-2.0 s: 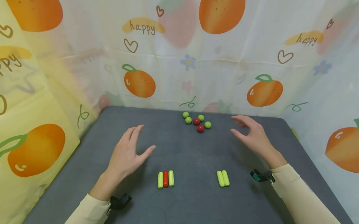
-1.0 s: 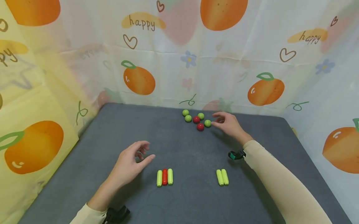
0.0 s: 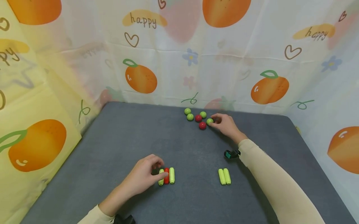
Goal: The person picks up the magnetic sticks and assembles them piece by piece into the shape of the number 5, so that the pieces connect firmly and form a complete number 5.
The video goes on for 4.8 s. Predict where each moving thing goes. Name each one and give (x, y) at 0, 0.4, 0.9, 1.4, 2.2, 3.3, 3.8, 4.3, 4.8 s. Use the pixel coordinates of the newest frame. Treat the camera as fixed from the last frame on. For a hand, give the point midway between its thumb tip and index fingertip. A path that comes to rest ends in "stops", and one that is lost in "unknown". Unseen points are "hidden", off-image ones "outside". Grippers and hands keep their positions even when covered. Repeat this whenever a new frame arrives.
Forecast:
green magnetic ball: (210, 122) (212, 122) (213, 127) (208, 136) stops
lime green magnetic stick: (172, 175) (172, 175) (172, 175) (172, 175) (175, 174) (182, 148) (188, 137) (192, 137) (196, 137)
left hand: (163, 170) (164, 168) (166, 171) (167, 173) (173, 177) (181, 150) (187, 139) (190, 138) (194, 138)
right hand: (206, 121) (206, 121) (208, 127) (204, 135) stops

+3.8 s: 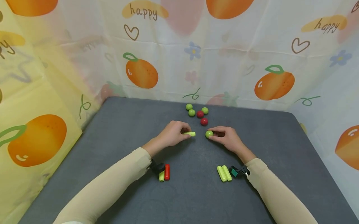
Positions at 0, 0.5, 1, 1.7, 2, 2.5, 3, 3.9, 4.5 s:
green magnetic ball: (192, 113) (192, 113) (192, 113) (192, 113) (192, 113) (192, 113) (192, 113) (191, 118) (190, 129)
lime green magnetic stick: (190, 134) (193, 134) (198, 134) (200, 133) stops
left hand: (188, 135) (191, 134) (196, 135) (198, 134) (198, 134) (187, 111) (191, 112) (189, 117) (187, 129)

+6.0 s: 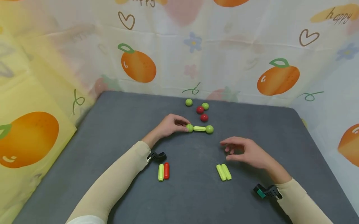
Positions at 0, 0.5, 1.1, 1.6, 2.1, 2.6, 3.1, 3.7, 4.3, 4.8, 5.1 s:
lime green magnetic stick: (226, 172) (226, 172) (225, 166) (213, 149) (201, 140) (195, 136) (192, 136) (190, 136) stops
right hand: (219, 150) (221, 170) (220, 166) (209, 150) (198, 140) (191, 136) (188, 136) (186, 136) (185, 137) (185, 138) (190, 131)

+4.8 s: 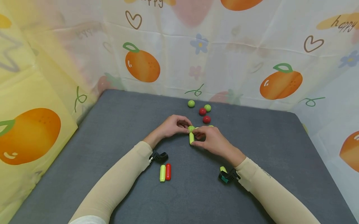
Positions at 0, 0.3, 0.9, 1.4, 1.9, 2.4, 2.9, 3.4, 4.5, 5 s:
green magnetic ball: (208, 108) (208, 108) (208, 108) (208, 108) (208, 108) (208, 108) (208, 108) (207, 108) (213, 110) (217, 111)
right hand: (187, 139) (193, 133) (204, 130) (204, 132) (203, 131) (204, 129) (209, 108) (205, 106) (209, 110) (213, 111)

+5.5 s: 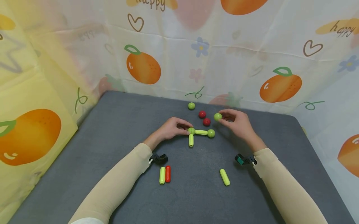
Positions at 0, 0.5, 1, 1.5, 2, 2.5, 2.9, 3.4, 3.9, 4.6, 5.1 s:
green magnetic ball: (218, 117) (216, 122) (211, 129) (203, 138) (199, 147) (194, 153) stops
left hand: (188, 130) (188, 130) (188, 131) (188, 130) (188, 130) (188, 130) (188, 130) (188, 131) (188, 131) (186, 133) (186, 148)
right hand: (215, 117) (213, 122) (208, 130) (201, 138) (195, 147) (190, 154) (189, 153) (188, 152) (188, 152) (219, 153) (221, 174)

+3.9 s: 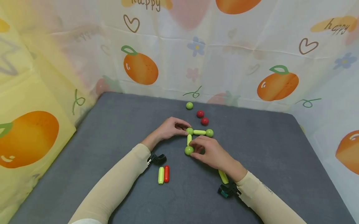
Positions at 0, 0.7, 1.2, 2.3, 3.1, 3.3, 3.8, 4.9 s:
lime green magnetic stick: (223, 177) (223, 177) (224, 176) (223, 167) (213, 152) (211, 150) (203, 151) (200, 151)
left hand: (186, 130) (184, 133) (184, 148) (186, 150) stops
right hand: (186, 151) (217, 152) (220, 173) (217, 168) (208, 153) (205, 151) (198, 151) (195, 151)

